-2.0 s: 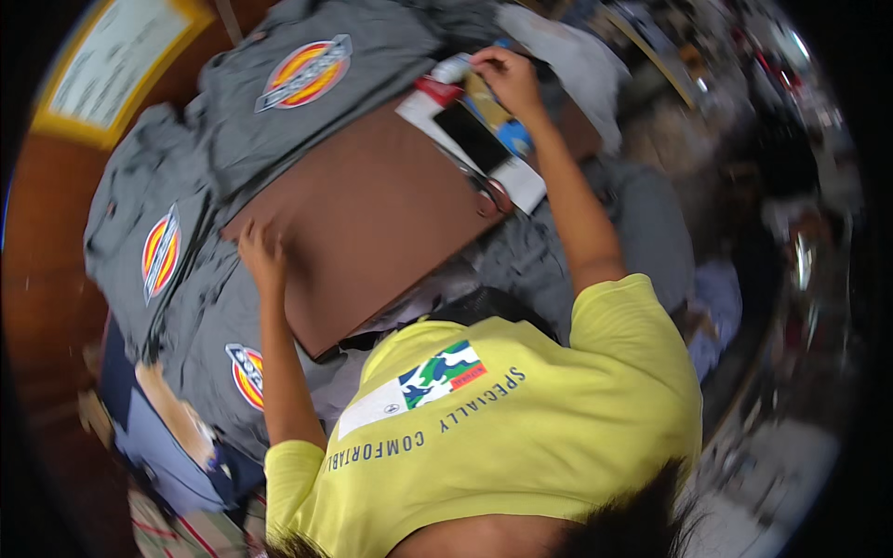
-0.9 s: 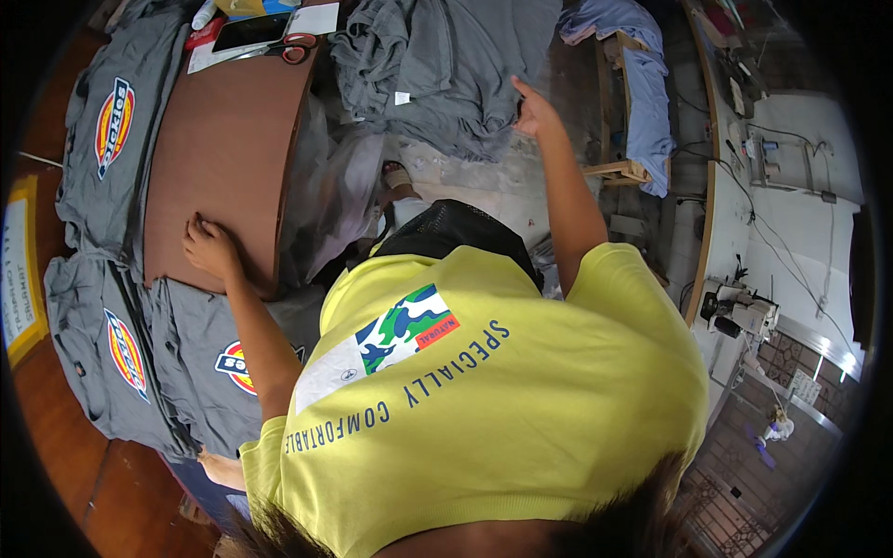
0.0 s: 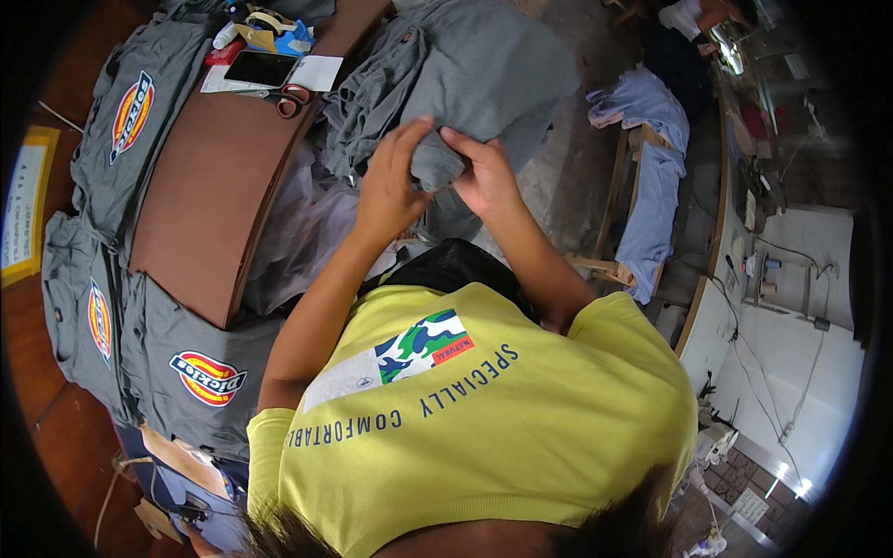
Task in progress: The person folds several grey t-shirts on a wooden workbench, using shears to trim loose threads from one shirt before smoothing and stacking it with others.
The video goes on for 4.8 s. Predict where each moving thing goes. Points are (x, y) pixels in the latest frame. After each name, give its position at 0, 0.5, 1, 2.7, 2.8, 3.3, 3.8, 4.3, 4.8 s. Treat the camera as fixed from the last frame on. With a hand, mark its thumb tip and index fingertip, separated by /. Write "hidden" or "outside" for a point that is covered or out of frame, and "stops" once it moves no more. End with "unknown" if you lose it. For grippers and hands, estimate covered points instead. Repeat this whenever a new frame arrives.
grey t-shirt with logo: (460, 91) (436, 143) (93, 270) (206, 236) (205, 239) (240, 231) (209, 232) (202, 234) (182, 250)
bundle of grey t-shirts: (453, 105) (432, 158) (101, 287) (220, 246) (215, 247) (257, 237) (222, 238) (211, 238) (188, 255)
left hand: (424, 180)/(431, 131) (312, 261)/(306, 223) unknown
right hand: (458, 126)/(457, 110) (552, 63)/(533, 53) (138, 9)/(123, 18) (212, 111)/(196, 114) (210, 111)/(199, 118) (377, 182)/(370, 177) (187, 142)/(186, 131) (214, 116)/(209, 115) (177, 145)/(160, 137)

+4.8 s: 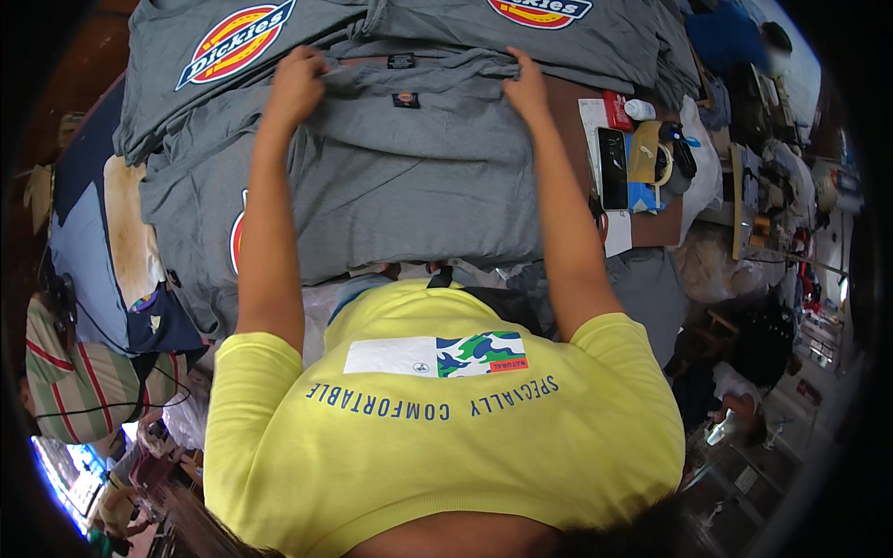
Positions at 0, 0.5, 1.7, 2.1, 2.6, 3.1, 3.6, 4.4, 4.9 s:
grey t-shirt with logo: (412, 167) (424, 173) (507, 212) stops
bundle of grey t-shirts: (412, 181) (424, 186) (513, 235) stops
black smartphone: (613, 167) (613, 167) (599, 155) (565, 138) (569, 153) stops
white pen: hidden hidden hidden hidden hidden (631, 169) (602, 234) (628, 191) (625, 189)
left hand: (306, 79)/(319, 69) (373, 110)/(394, 89) (366, 135)/(371, 117) (363, 134)/(367, 117) (364, 132)/(367, 116) (399, 144)/(410, 124) (564, 252)/(551, 238) (455, 205)/(455, 201) (455, 205)/(455, 201)
right hand: (505, 78)/(509, 49) (496, 86)/(503, 69) (576, 162)/(609, 151) (544, 136)/(576, 128) (670, 115)/(683, 113) (688, 174)/(678, 166) (586, 221)/(573, 221) (602, 169)/(602, 185) (599, 169)/(601, 186)

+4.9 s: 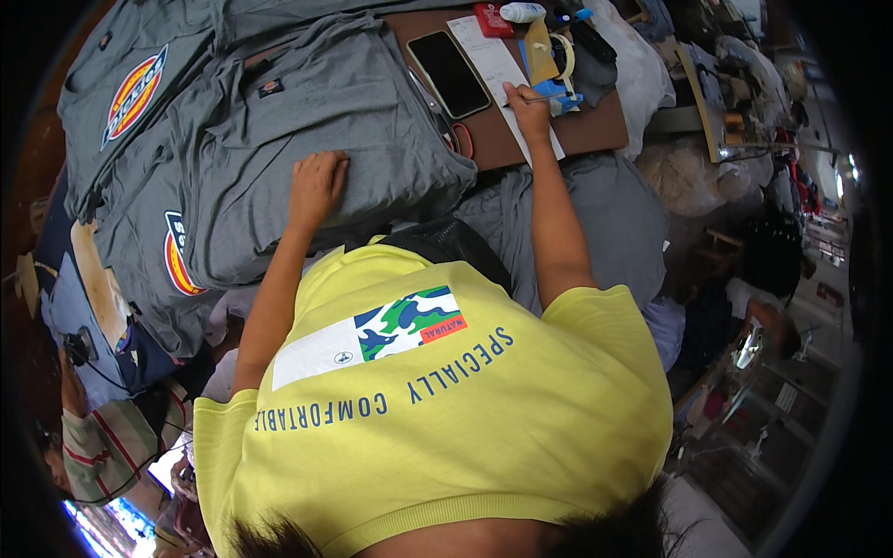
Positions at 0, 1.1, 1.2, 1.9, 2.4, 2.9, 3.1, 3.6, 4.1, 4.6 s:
grey t-shirt with logo: (342, 137) (342, 137) (342, 137) (342, 137) (342, 137) (293, 179) (297, 173) (300, 184) (267, 216) (282, 156)
black smartphone: (448, 74) (448, 74) (448, 74) (448, 74) (448, 68) (479, 55) stops
white pen: (541, 99) (511, 98) (474, 110) (425, 133) hidden hidden hidden hidden hidden hidden
left hand: (344, 165)/(343, 160) (351, 164)/(338, 124) (360, 166)/(340, 109) (389, 172)/(371, 105) (216, 214)/(200, 199) (208, 235)/(192, 234) (200, 260)/(189, 263) (216, 244)/(206, 245) (123, 320)/(124, 313) (74, 108)/(62, 110)
right hand: (503, 86)/(515, 104) (507, 73)/(485, 83) (469, 81)/(434, 106) (390, 123)/(388, 142) (446, 97)/(478, 58) (476, 80)/(495, 60) (448, 162)/(473, 153) (480, 122)/(493, 114) (564, 112)/(576, 118) outside

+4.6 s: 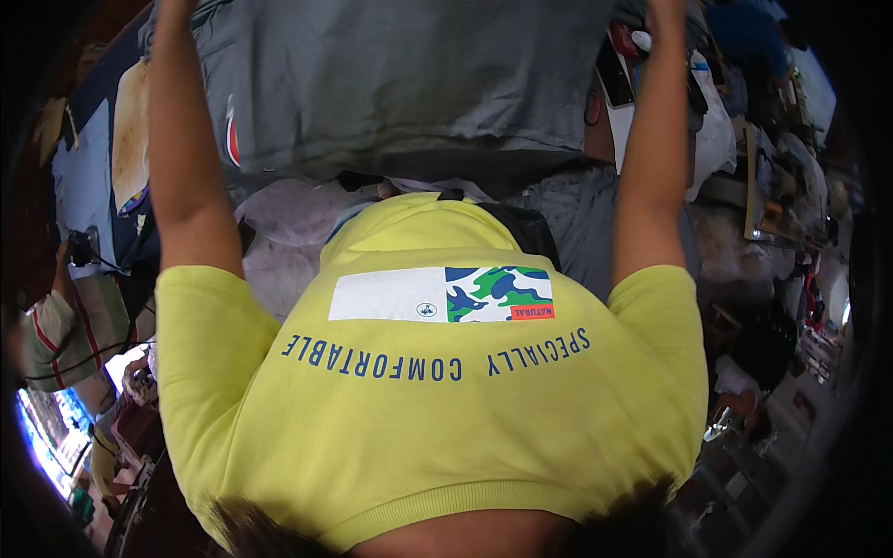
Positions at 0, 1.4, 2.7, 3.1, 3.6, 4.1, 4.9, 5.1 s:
grey t-shirt with logo: (419, 63) (401, 88) (408, 43) (408, 43) (408, 43) (409, 28) (406, 26) (405, 40)
right hand: outside (596, 144)/(598, 141) (472, 112)/(471, 81) (475, 119)/(481, 84) (496, 111)/(507, 79) (496, 78)/(498, 66) (503, 86)/(505, 79) (502, 99)/(499, 91)

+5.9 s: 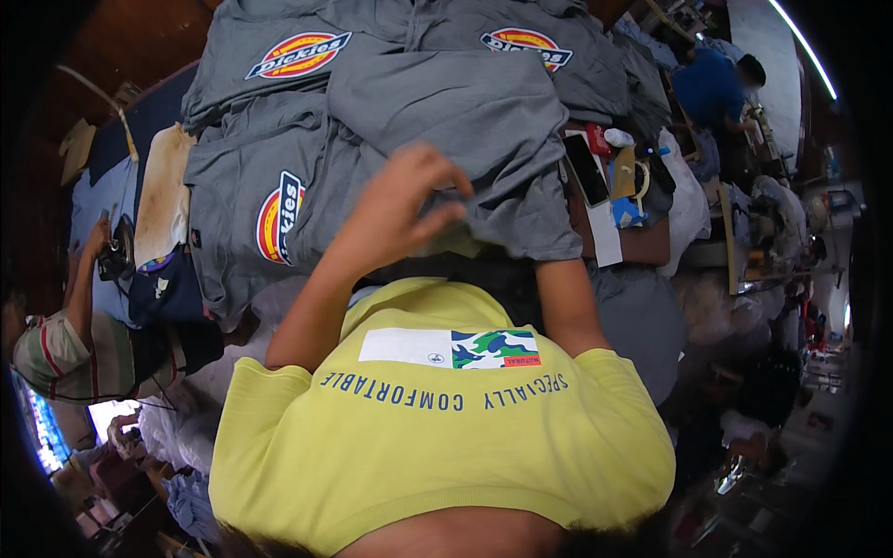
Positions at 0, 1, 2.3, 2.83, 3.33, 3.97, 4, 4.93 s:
grey t-shirt with logo: (467, 139) (464, 172) (416, 225) (396, 121) (399, 161) (405, 166) (408, 163) (422, 194)
left hand: (478, 234)/(477, 208) (408, 205)/(425, 175) (342, 256)/(349, 240) outside (389, 94)/(367, 71) (383, 92)/(375, 77) (383, 85)/(377, 75) (296, 196)/(296, 166)
right hand: (480, 215)/(474, 196) (501, 217)/(494, 208) (496, 251)/(494, 255) (460, 301)/(454, 306) (468, 310)/(457, 323) (408, 288)/(414, 288) (393, 286)/(400, 287) (531, 185)/(550, 174)

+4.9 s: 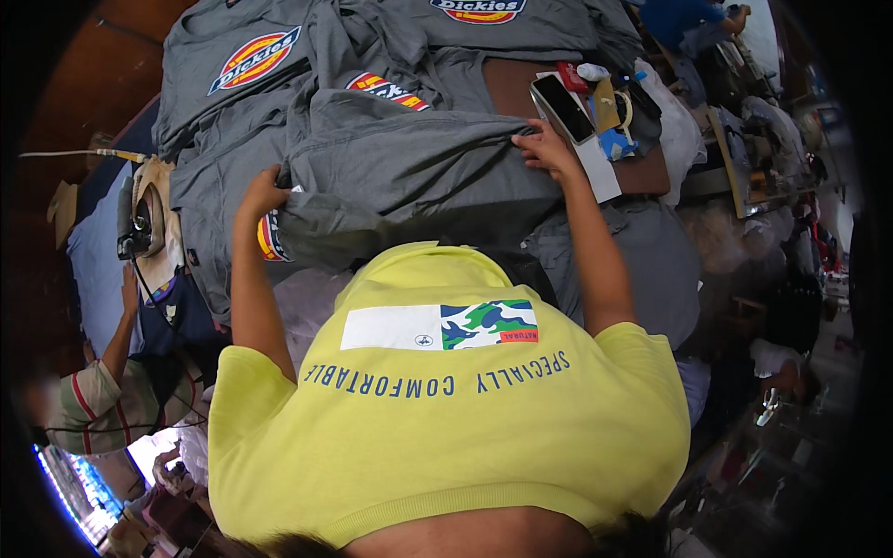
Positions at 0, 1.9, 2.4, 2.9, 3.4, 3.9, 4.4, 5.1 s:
grey t-shirt with logo: (405, 160) hidden hidden (377, 21) (395, 158) (391, 166) (392, 173) (414, 170)

